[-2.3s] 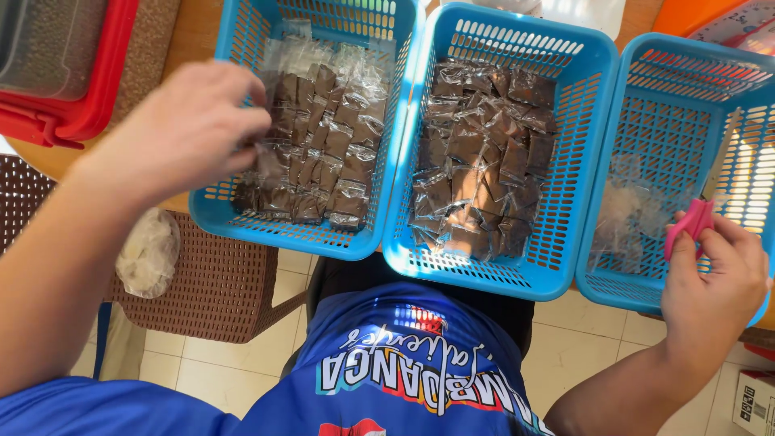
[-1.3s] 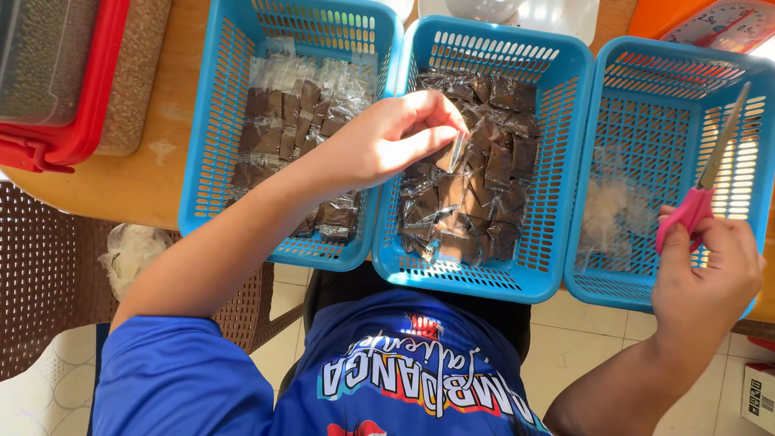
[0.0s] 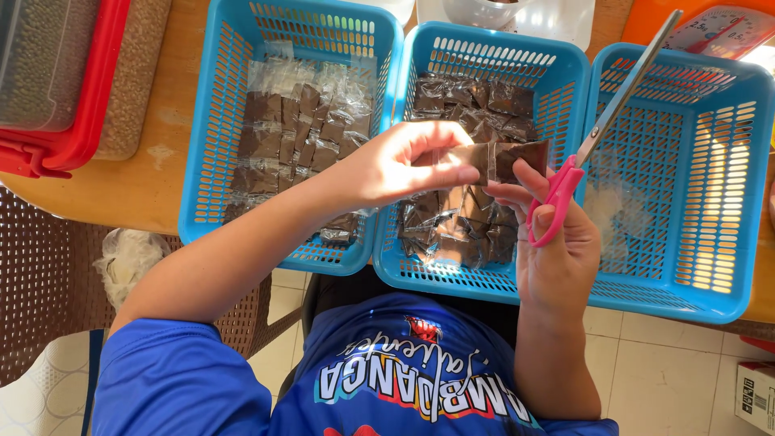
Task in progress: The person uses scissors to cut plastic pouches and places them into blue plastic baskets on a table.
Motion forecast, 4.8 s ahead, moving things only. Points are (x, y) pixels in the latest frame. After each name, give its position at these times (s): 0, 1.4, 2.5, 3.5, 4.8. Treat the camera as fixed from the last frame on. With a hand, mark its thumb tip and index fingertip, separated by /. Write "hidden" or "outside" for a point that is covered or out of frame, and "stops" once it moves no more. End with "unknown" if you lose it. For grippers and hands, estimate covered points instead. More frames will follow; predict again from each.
pink-handled scissors: (579, 160) (483, 221) stops
strip of brown powder pouches: (488, 162) (466, 134) (466, 135) (469, 128) (447, 146)
left hand: (473, 176)/(466, 173) (461, 144)/(447, 150) (456, 145)/(442, 151) (456, 131)/(431, 133) (470, 152)/(450, 153)
right hand: (547, 210)/(534, 174) (485, 272)/(465, 274) (482, 272)/(469, 280) (478, 269)/(467, 280) (476, 265)/(475, 281)

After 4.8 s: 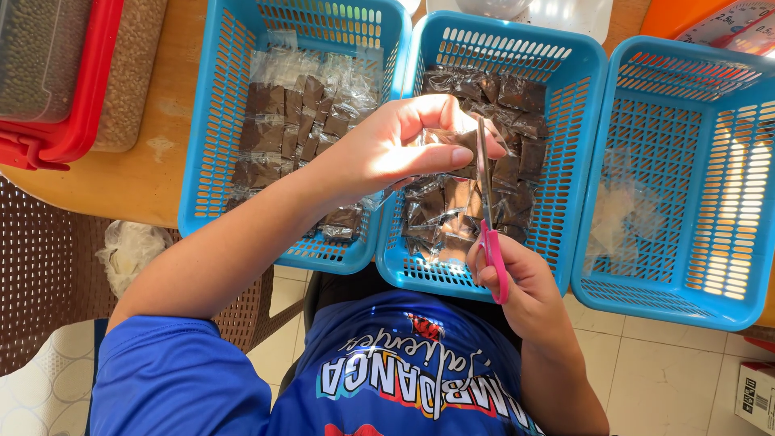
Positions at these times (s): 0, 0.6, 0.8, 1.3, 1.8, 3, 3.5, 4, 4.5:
pink-handled scissors: (487, 220) (567, 197) (592, 195) (513, 237) (485, 231) (490, 223) stops
strip of brown powder pouches: (454, 148) (480, 177) (488, 177) (464, 132) (461, 130) (468, 148) stops
left hand: (479, 154)/(457, 155) (489, 192)/(488, 180) (480, 194)/(478, 186) (468, 143)/(460, 135) (454, 128)/(442, 116) (464, 153)/(450, 137) (463, 152)/(449, 137) (463, 153)/(448, 135) (465, 158)/(448, 143)
right hand: (482, 269)/(479, 284) (522, 242)/(506, 198) (546, 238)/(528, 198) (495, 328)/(480, 255) (501, 309)/(474, 280) (498, 288)/(480, 275) (493, 277)/(484, 281) (491, 276)/(489, 285) (491, 275)/(490, 285)

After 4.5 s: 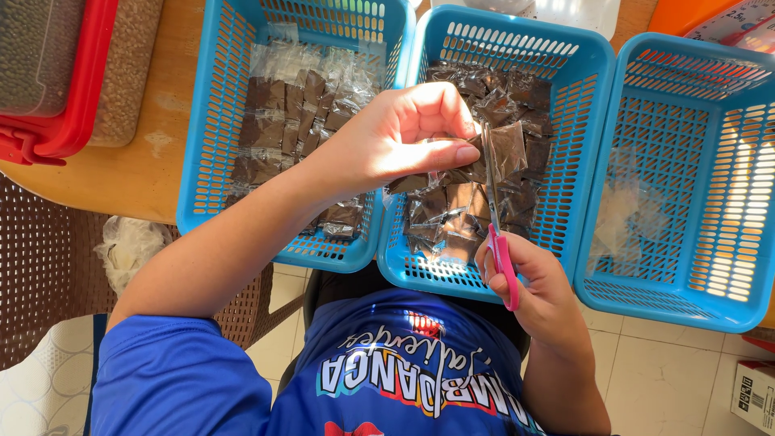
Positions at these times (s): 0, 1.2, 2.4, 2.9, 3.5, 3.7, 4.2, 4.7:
pink-handled scissors: (495, 223) (600, 195) (494, 216) stops
strip of brown powder pouches: (477, 150) (497, 167) (479, 131) (479, 131) (485, 128) (484, 133) (479, 136) (481, 141)
left hand: (471, 157)/(454, 141) (480, 182)/(482, 175) (472, 157)/(452, 147) (471, 157)/(460, 150) (475, 143)/(442, 130) (474, 148)/(439, 140) (473, 153)/(445, 138) (471, 164)/(454, 148)
right hand: (495, 276)/(494, 285) (550, 241)/(533, 199) (497, 277)/(482, 274) (494, 274)/(492, 281) stops

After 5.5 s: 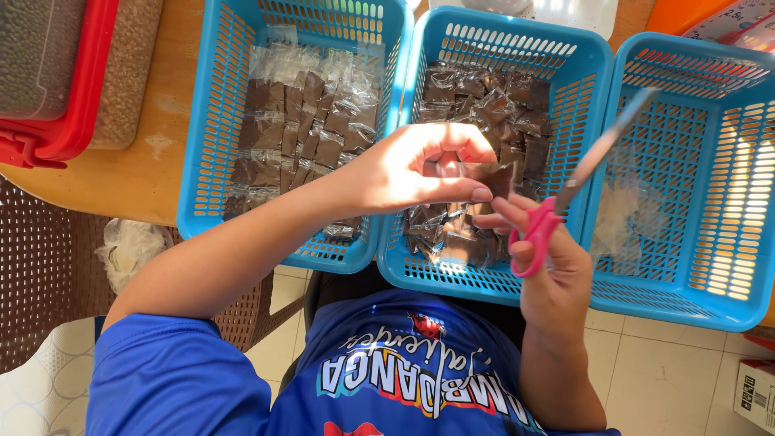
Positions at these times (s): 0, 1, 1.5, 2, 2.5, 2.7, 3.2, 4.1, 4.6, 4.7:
pink-handled scissors: (562, 200) (491, 218) (490, 209) (490, 209) (488, 212) (489, 213) (552, 197) (678, 187) (696, 189) (726, 197)
strip of brown powder pouches: (487, 179) (488, 106) (494, 129) (495, 127) (495, 131) (496, 138) hidden hidden hidden hidden
strip of brown powder pouches: hidden hidden hidden hidden hidden hidden hidden (254, 165) (250, 155) (295, 133)
left hand: (485, 194)/(491, 173) (460, 126)/(439, 121) (471, 139)/(450, 139) (469, 138)/(449, 138) (471, 140)/(443, 142) (472, 144)/(459, 148) (482, 168)/(480, 160) (252, 170)/(264, 160) (264, 161)/(251, 140) (307, 155)/(287, 138)
right hand: (516, 247)/(500, 202) (496, 295)/(474, 268) (489, 271)/(478, 261) (487, 265)/(485, 267) (480, 262)/(481, 266) (482, 263)/(482, 269) (506, 247)/(491, 230) (657, 219)/(653, 209) (678, 227)/(675, 223) (691, 225)/(671, 225)

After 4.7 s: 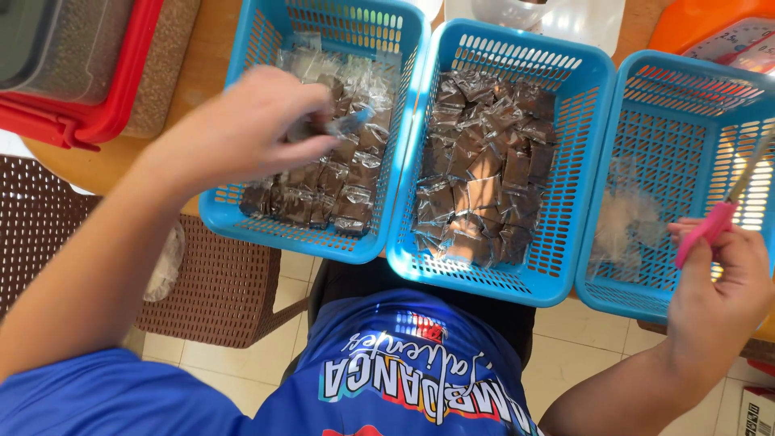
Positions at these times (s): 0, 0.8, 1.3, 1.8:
pink-handled scissors: (729, 202) (499, 226) (509, 209) (508, 204)
strip of brown powder pouches: (325, 125) (501, 112) (493, 112) (494, 116)
left hand: (334, 146)/(317, 129) (498, 92)/(520, 90) (499, 115)/(523, 89) (503, 121)/(521, 95)
right hand: (695, 229)/(676, 229) (503, 291)/(477, 272) (514, 270)/(483, 262) (510, 258)/(487, 261)

